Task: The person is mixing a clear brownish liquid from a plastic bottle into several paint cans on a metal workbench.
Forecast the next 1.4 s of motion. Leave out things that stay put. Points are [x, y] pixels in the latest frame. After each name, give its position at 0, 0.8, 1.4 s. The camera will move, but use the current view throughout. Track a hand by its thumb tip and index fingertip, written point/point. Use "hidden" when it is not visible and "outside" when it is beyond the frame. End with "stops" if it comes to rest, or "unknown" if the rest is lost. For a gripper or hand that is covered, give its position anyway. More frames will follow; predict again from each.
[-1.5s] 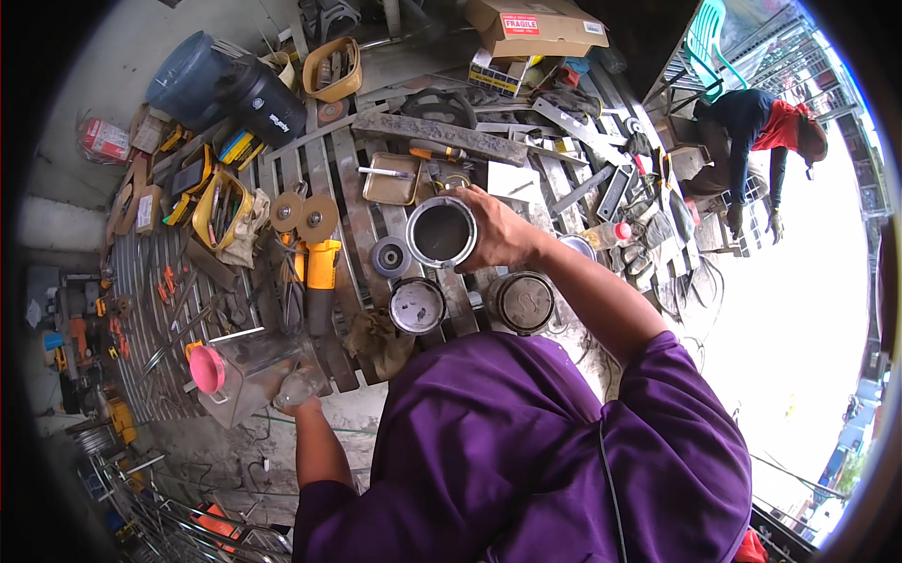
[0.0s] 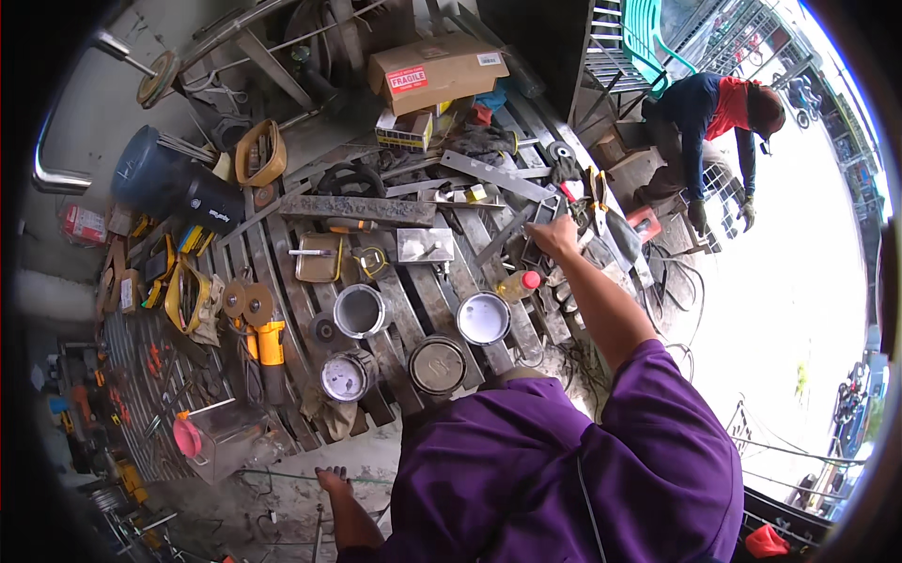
short rectangular metal bracket: [543, 221] [593, 151] [543, 125]
long flat shiny metal strip: [498, 176] [510, 131] [484, 145]
left hand: [313, 465]/[329, 464] [410, 454]/[409, 464] [408, 450]/[412, 464]
right hand: [528, 227]/[549, 237] [576, 166]/[579, 155] [542, 130]/[541, 123]

